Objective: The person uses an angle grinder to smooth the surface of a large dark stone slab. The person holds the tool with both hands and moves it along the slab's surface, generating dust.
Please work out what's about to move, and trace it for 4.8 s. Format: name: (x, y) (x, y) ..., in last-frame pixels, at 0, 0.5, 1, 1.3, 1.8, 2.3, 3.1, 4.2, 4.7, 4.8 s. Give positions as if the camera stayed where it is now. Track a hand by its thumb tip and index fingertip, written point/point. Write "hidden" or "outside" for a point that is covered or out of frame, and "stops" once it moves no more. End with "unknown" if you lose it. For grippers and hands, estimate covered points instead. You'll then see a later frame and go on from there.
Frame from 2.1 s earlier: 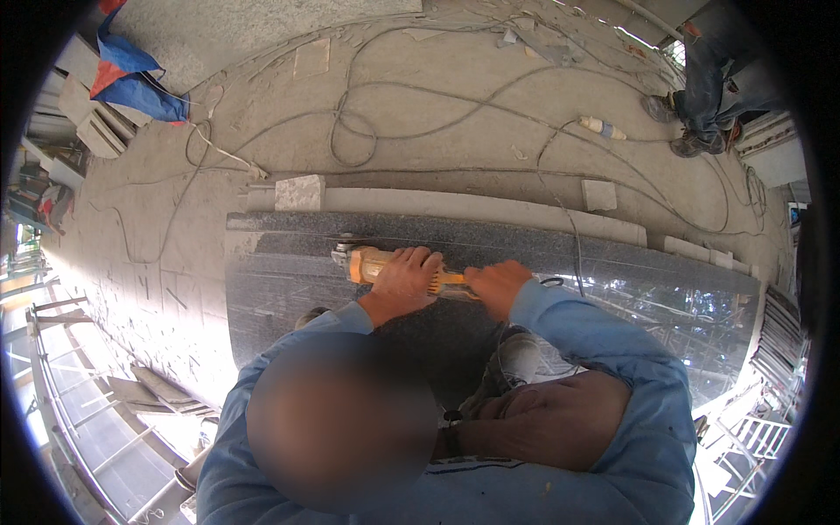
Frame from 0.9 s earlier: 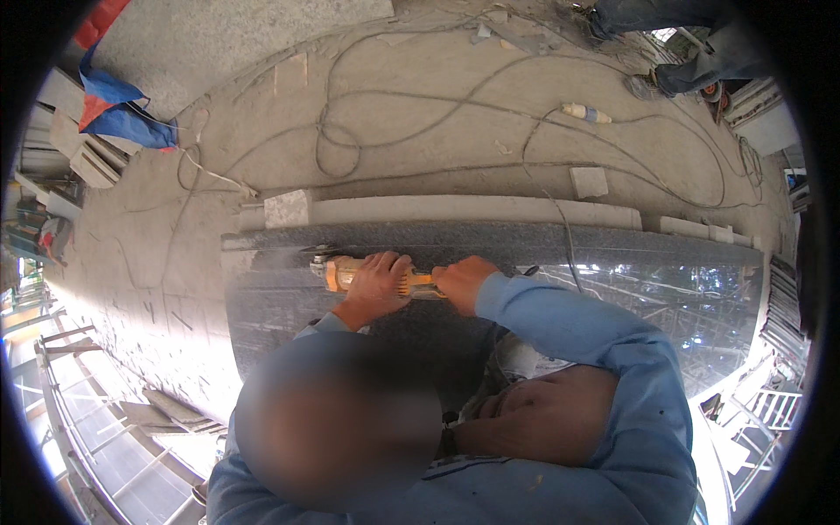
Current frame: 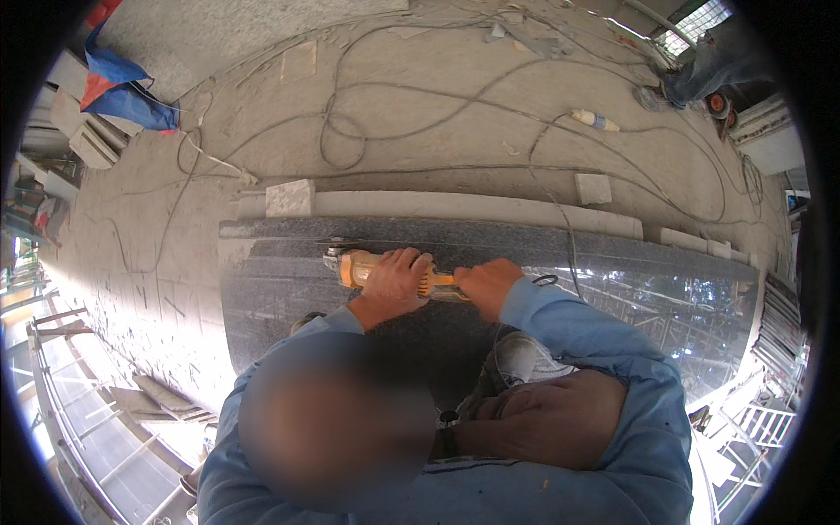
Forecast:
orange angle grinder: (382, 273) (371, 271) (360, 267) (372, 271) (399, 275) (388, 273) (367, 269) (384, 272) (373, 271) (381, 273)
left hand: (424, 296)/(429, 260) (410, 293)/(415, 257) (399, 289)/(402, 254) (410, 294)/(416, 257) (443, 300)/(450, 262) (432, 297)/(436, 259) (404, 291)/(409, 256) (425, 294)/(431, 258) (411, 292)/(418, 255) (420, 295)/(426, 257)
right hand: (483, 301)/(470, 284) (465, 295)/(453, 278) (452, 290)/(441, 275) (467, 297)/(453, 280) (502, 301)/(491, 287) (490, 299)/(477, 281) (460, 291)/(446, 275) (486, 296)/(472, 279) (466, 290)/(455, 275) (476, 293)/(467, 278)

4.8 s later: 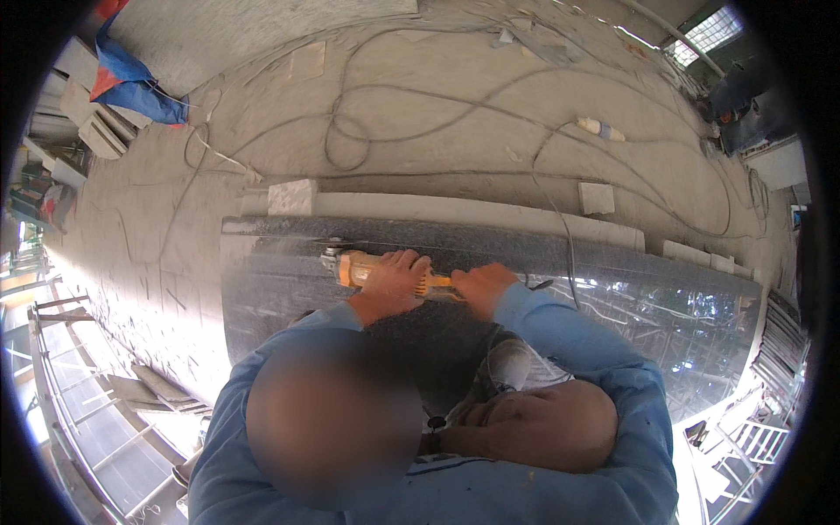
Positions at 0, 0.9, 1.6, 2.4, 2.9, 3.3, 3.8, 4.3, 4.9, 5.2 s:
orange angle grinder: (381, 274) (381, 274) (402, 279) (385, 274) (376, 273) (403, 277) (401, 276) (383, 271) (402, 275) (410, 275)
left hand: (419, 298)/(427, 261) (422, 298)/(429, 263) (448, 307)/(458, 270) (429, 299)/(436, 262) (420, 295)/(428, 258) (450, 304)/(458, 268) (446, 302)/(453, 271) (425, 299)/(433, 262) (447, 305)/(455, 267) (456, 305)/(466, 269)
right hand: (474, 299)/(466, 284) (480, 302)/(468, 283) (506, 309)/(498, 292) (486, 297)/(478, 283) (473, 295)/(466, 279) (507, 308)/(500, 289) (507, 308)/(496, 288) (485, 298)/(473, 280) (506, 305)/(498, 287) (517, 307)/(510, 288)

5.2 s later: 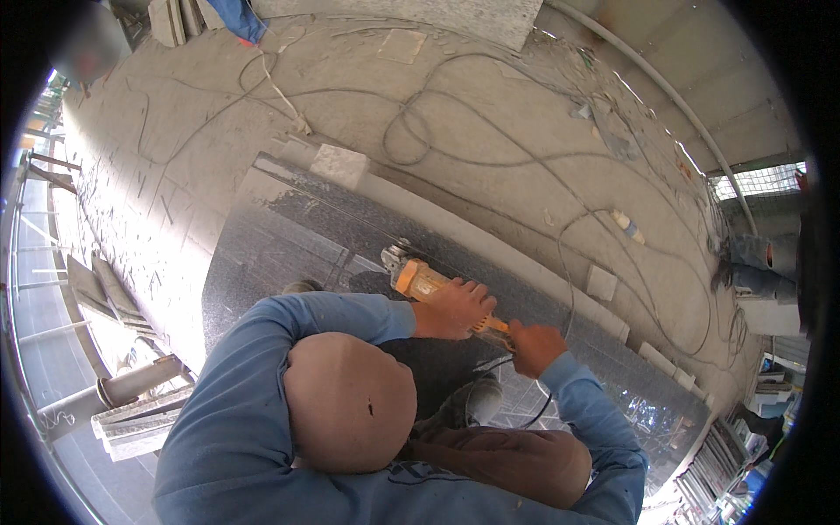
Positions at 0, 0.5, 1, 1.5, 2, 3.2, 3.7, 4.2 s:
orange angle grinder: (434, 289) (411, 275) (410, 276) (429, 288) (408, 275) (414, 280) (422, 283) (432, 290)
left hand: (466, 332)/(489, 304) (442, 318)/(464, 289) (440, 319)/(462, 288) (459, 330)/(482, 300) (435, 317)/(458, 286) (441, 320)/(464, 291) (449, 324)/(473, 295) (460, 333)/(484, 301)
right hand: (520, 354)/(520, 335) (498, 342)/(493, 319) (493, 340)/(491, 319) (517, 354)/(513, 333) (491, 337)/(487, 318) (497, 339)/(494, 321) (502, 344)/(501, 327) (516, 352)/(513, 334)

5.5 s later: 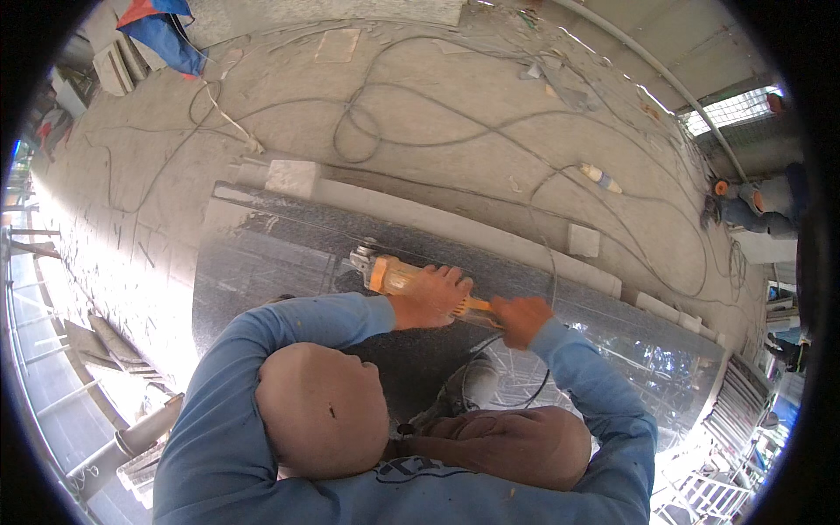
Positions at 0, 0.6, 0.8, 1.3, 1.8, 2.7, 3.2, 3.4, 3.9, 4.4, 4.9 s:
orange angle grinder: (411, 282) (390, 274) (388, 273) (418, 285) (403, 279) (418, 287) (404, 280) (393, 276) (409, 283) (410, 282) (395, 276)
left hand: (450, 318)/(465, 284) (424, 308)/(440, 274) (421, 307)/(438, 272) (456, 323)/(472, 291) (440, 314)/(456, 281) (454, 320)/(469, 289) (439, 315)/(455, 279) (425, 310)/(442, 276) (442, 317)/(460, 283) (443, 316)/(461, 284) (422, 306)/(438, 274)
right hand: (510, 331)/(503, 310) (484, 318)/(475, 300) (480, 316)/(472, 297) (516, 333)/(508, 315) (500, 327)/(492, 307) (513, 333)/(506, 314) (499, 327)/(492, 307) (484, 322)/(477, 301) (500, 330)/(494, 309) (502, 330)/(495, 310) (477, 320)/(469, 301)

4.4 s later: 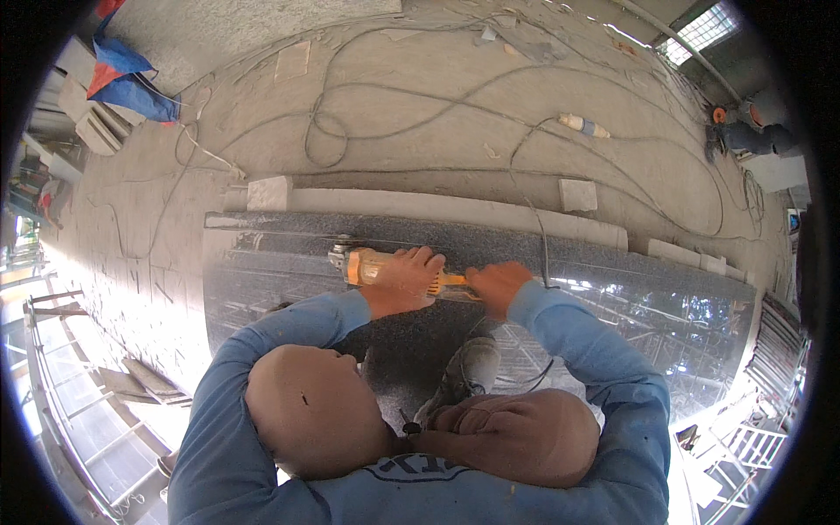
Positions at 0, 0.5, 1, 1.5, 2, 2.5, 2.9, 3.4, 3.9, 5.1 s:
left hand: (430, 299)/(441, 263) (408, 292)/(417, 257) (440, 304)/(451, 266) (423, 300)/(433, 261) (419, 297)/(429, 260) (443, 304)/(455, 265) (427, 300)/(438, 262) (411, 294)/(422, 257) (443, 304)/(455, 265) (443, 305)/(456, 266)
right hand: (492, 304)/(481, 284) (465, 297)/(454, 279) (501, 312)/(490, 290) (486, 308)/(471, 285) (478, 304)/(466, 284) (507, 310)/(495, 289) (491, 307)/(478, 287) (470, 300)/(459, 281) (506, 309)/(496, 290) (507, 313)/(495, 290)

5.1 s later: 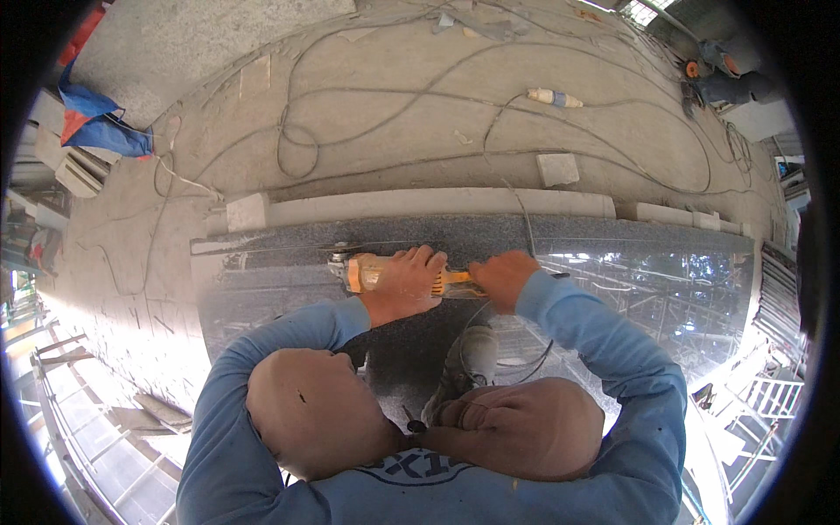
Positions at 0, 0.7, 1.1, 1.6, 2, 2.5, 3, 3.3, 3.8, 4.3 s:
orange angle grinder: (390, 274) (367, 273) (392, 274) (377, 272) (371, 271) (393, 274) (375, 272) (376, 271) (394, 273) (372, 271)
left hand: (435, 300)/(442, 259) (409, 295)/(414, 257) (436, 299)/(444, 259) (421, 295)/(426, 255) (414, 293)/(418, 254) (438, 296)/(444, 257) (418, 292)/(423, 254) (421, 293)/(426, 254) (440, 294)/(445, 257) (415, 291)/(421, 254)
right hand: (500, 299)/(485, 278) (468, 293)/(454, 275) (500, 296)/(486, 277) (483, 292)/(470, 274) (474, 292)/(460, 273) (502, 295)/(488, 274) (481, 290)/(466, 271) (482, 293)/(467, 273) (505, 295)/(489, 272) (479, 291)/(462, 270)

